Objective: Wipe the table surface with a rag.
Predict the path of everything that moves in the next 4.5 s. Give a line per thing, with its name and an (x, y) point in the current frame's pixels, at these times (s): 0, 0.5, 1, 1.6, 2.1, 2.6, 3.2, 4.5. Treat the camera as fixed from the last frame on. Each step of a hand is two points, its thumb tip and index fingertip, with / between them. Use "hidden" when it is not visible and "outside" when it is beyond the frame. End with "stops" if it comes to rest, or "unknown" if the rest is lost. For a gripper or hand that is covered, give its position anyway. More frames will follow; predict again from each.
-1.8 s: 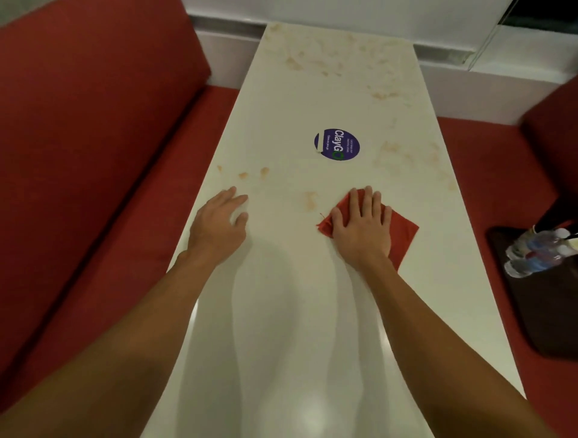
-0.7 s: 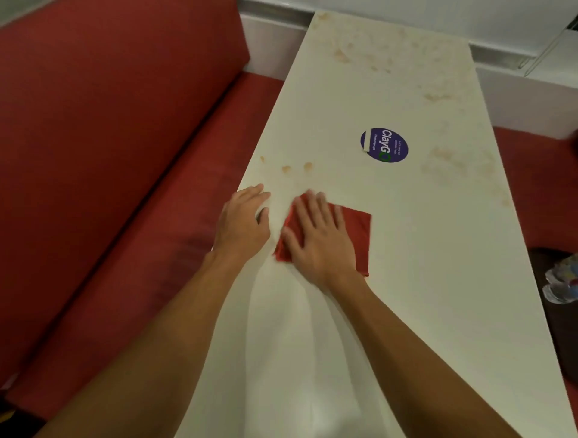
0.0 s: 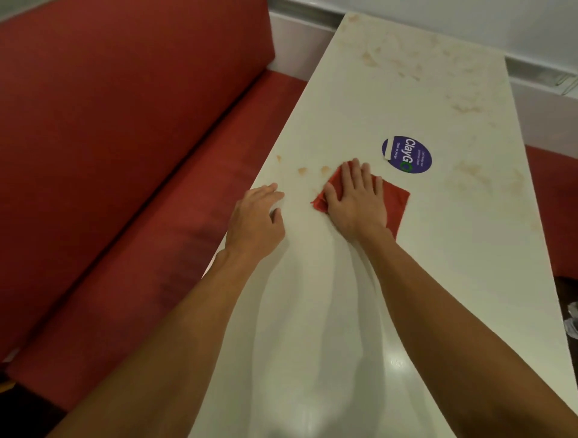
red folded rag: (361, 201) (323, 186) (296, 177) (267, 232) (301, 284) (503, 356) (435, 221) (529, 239)
left hand: (274, 214)/(281, 195) (263, 220)/(265, 200) (234, 219)/(238, 200) (188, 222)/(197, 201) (216, 234)/(226, 222) (366, 260)/(375, 245) (373, 215)/(376, 196) (446, 201)/(438, 178)
right hand: (328, 182)/(347, 162) (289, 178)/(299, 153) (261, 170)/(264, 147) (226, 230)/(232, 199) (258, 279)/(269, 240) (462, 326)/(484, 291) (408, 220)/(401, 192) (513, 230)/(526, 206)

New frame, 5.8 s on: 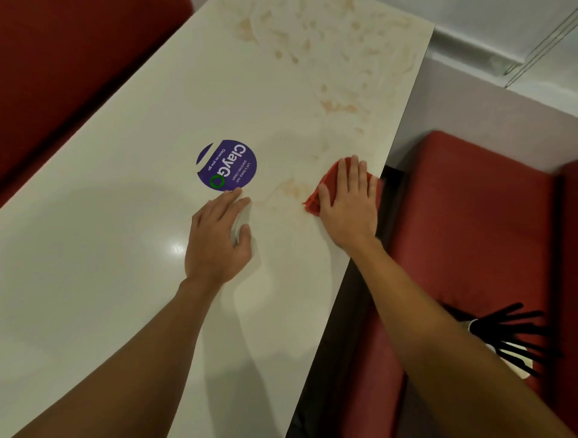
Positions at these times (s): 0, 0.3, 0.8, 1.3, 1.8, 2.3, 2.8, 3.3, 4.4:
red folded rag: (345, 192) (320, 245) (320, 228) (296, 222) (257, 234) (267, 251) (327, 143) (329, 142) (360, 151)
left hand: (243, 230)/(244, 200) (238, 229)/(240, 200) (227, 234)/(231, 203) (198, 227)/(209, 196) (125, 253)/(133, 225) (158, 231)/(162, 205) (258, 159)/(264, 138) (258, 153)/(267, 134) (292, 134)/(285, 117)
right hand: (325, 185)/(349, 163) (295, 235)/(320, 204) (293, 211)/(319, 184) (260, 210)/(279, 179) (217, 229)/(232, 194) (226, 258)/(230, 218) (298, 134)/(306, 111) (299, 131)/(311, 108) (342, 140)/(366, 120)

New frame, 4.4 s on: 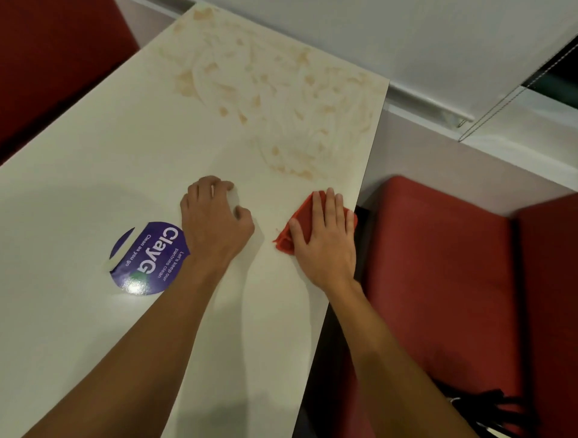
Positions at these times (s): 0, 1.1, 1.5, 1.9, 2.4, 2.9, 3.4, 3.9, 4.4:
red folded rag: (317, 228) (336, 184) (341, 191) (335, 191) (328, 179) (305, 169) (285, 166) (273, 164) (283, 162)
left hand: (236, 211)/(228, 190) (240, 195)/(232, 170) (240, 196)/(232, 171) (239, 196)/(232, 169) (230, 195)/(226, 171) (227, 194)/(222, 172) (222, 196)/(219, 174) (221, 196)/(214, 176) (215, 198)/(213, 176)
right hand: (296, 219)/(323, 192) (320, 174)/(336, 153) (323, 184)/(331, 159) (305, 187)/(315, 156) (299, 169)/(312, 143) (273, 155)/(285, 132) (251, 158)/(260, 132) (240, 164)/(242, 135) (250, 171)/(247, 139)

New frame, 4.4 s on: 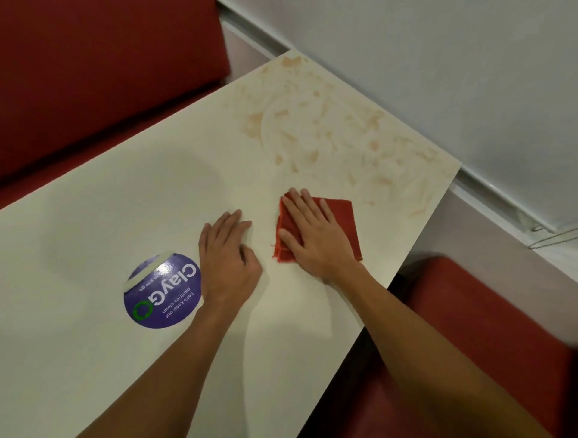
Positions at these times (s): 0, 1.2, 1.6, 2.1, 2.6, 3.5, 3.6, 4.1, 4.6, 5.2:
red folded rag: (318, 229) (387, 242) (397, 224) (393, 231) (392, 230) (404, 219) (399, 211) (380, 215) (366, 237) (362, 232)
left hand: (241, 248)/(247, 224) (315, 208)/(315, 188) (317, 206)/(316, 188) (313, 207)/(316, 188) (311, 207)/(311, 188) (313, 206)/(311, 188) (312, 208)/(311, 188) (311, 207)/(311, 188) (278, 196)/(279, 179) (264, 196)/(262, 178)
right hand: (283, 230)/(290, 196) (374, 232)/(401, 214) (386, 212)/(414, 202) (375, 216)/(398, 198) (371, 216)/(391, 195) (386, 202)/(406, 185) (379, 187)/(403, 174) (357, 198)/(374, 177) (337, 229)/(351, 200) (334, 220)/(349, 193)

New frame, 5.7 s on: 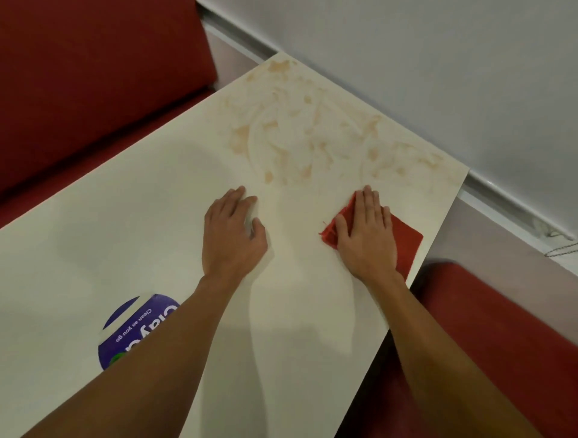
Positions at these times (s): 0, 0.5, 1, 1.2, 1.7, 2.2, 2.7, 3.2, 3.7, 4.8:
red folded rag: (372, 237) (358, 217) (337, 206) (347, 231) (350, 207) (342, 230) (332, 214) (318, 191) (291, 186) (298, 173)
left hand: (254, 221)/(251, 200) (253, 221)/(251, 199) (251, 223)/(249, 200) (249, 223)/(246, 201) (245, 222)/(242, 201) (239, 213)/(234, 193) (223, 199)/(217, 179) (220, 199)/(217, 177) (217, 200)/(215, 178) (209, 199)/(202, 178)
right hand: (342, 215)/(365, 191) (328, 196)/(351, 173) (304, 190)/(321, 165) (313, 224)/(319, 191) (319, 191)/(333, 166) (313, 219)/(324, 189) (301, 202)/(317, 173) (286, 170)/(308, 149) (258, 174)/(270, 148) (267, 161)/(279, 135)

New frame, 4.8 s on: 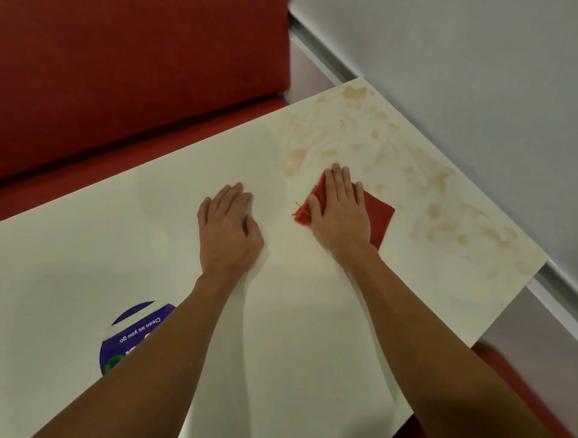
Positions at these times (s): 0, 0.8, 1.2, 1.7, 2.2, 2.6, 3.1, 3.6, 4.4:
red folded rag: (345, 214) (348, 227) (329, 204) (336, 205) (334, 184) (331, 184) (311, 186) (304, 181) (292, 161)
left hand: (247, 219)/(247, 195) (244, 207)/(242, 185) (249, 187)/(247, 165) (246, 187)/(246, 166) (244, 187)/(245, 167) (243, 188)/(245, 167) (238, 188)/(238, 168) stops
right hand: (316, 194)/(336, 169) (318, 216)/(330, 186) (301, 190)/(317, 164) (308, 187)/(331, 163) (305, 162)/(329, 143) (301, 165)/(318, 142) (278, 172)/(291, 145) (273, 180)/(275, 151) (262, 150)/(272, 125)

